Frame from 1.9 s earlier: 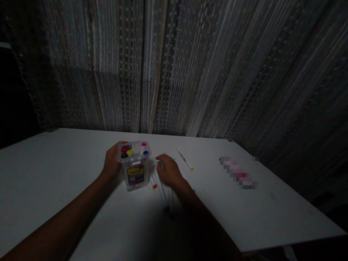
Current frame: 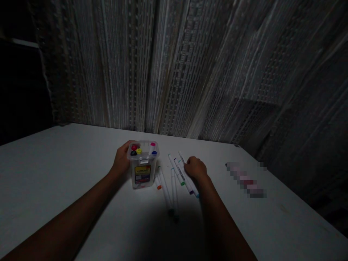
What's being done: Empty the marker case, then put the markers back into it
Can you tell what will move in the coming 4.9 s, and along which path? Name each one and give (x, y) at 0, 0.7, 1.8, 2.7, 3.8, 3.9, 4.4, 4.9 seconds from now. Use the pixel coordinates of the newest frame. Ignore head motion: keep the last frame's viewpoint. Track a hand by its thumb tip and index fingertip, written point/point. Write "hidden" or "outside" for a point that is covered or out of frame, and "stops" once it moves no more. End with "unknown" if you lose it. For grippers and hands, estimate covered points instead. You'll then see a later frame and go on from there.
right hand: (187, 165)/(188, 164) (185, 160)/(186, 161) (183, 159)/(183, 161) stops

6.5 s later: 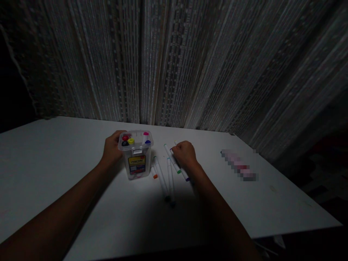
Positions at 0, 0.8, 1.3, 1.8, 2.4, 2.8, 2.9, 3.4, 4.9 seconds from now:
right hand: (175, 148)/(175, 154) (157, 156)/(159, 156) (154, 161)/(158, 161) (151, 162)/(159, 157) (130, 201)/(134, 193) (128, 201)/(133, 195) (129, 197)/(133, 189) (134, 193)/(139, 193) (144, 186)/(151, 165)

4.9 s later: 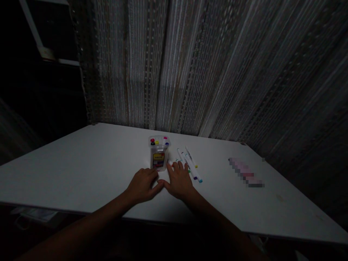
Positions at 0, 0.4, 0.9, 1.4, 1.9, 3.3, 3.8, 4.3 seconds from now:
left hand: (163, 182)/(156, 182) (159, 185)/(158, 185) (160, 184)/(157, 185) (157, 187)/(155, 189) (151, 180)/(151, 181) (158, 141)/(154, 138) (158, 144)/(155, 141) (157, 142)/(155, 142)
right hand: (162, 179)/(167, 164) (161, 181)/(164, 181) (161, 181)/(164, 179) (160, 182)/(163, 181) (164, 176)/(165, 172) (173, 151)/(174, 150) (179, 149)/(177, 150) (179, 152)/(177, 153)

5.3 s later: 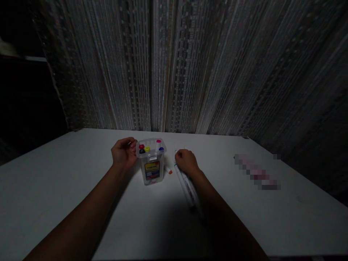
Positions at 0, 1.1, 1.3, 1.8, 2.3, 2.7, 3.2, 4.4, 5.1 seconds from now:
left hand: (130, 139)/(132, 142) (134, 142)/(131, 146) (136, 142)/(132, 147) (143, 142)/(138, 140) unknown
right hand: (178, 154)/(175, 157) (178, 152)/(177, 148) (178, 153)/(177, 148) (177, 157)/(175, 147) (177, 158)/(173, 147) (177, 158)/(173, 147) (176, 159)/(172, 149) stops

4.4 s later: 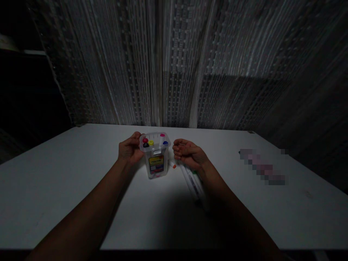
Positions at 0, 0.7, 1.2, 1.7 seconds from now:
right hand: (182, 153)/(176, 143) (181, 153)/(176, 144) (181, 152)/(183, 148) (178, 145)/(182, 149)

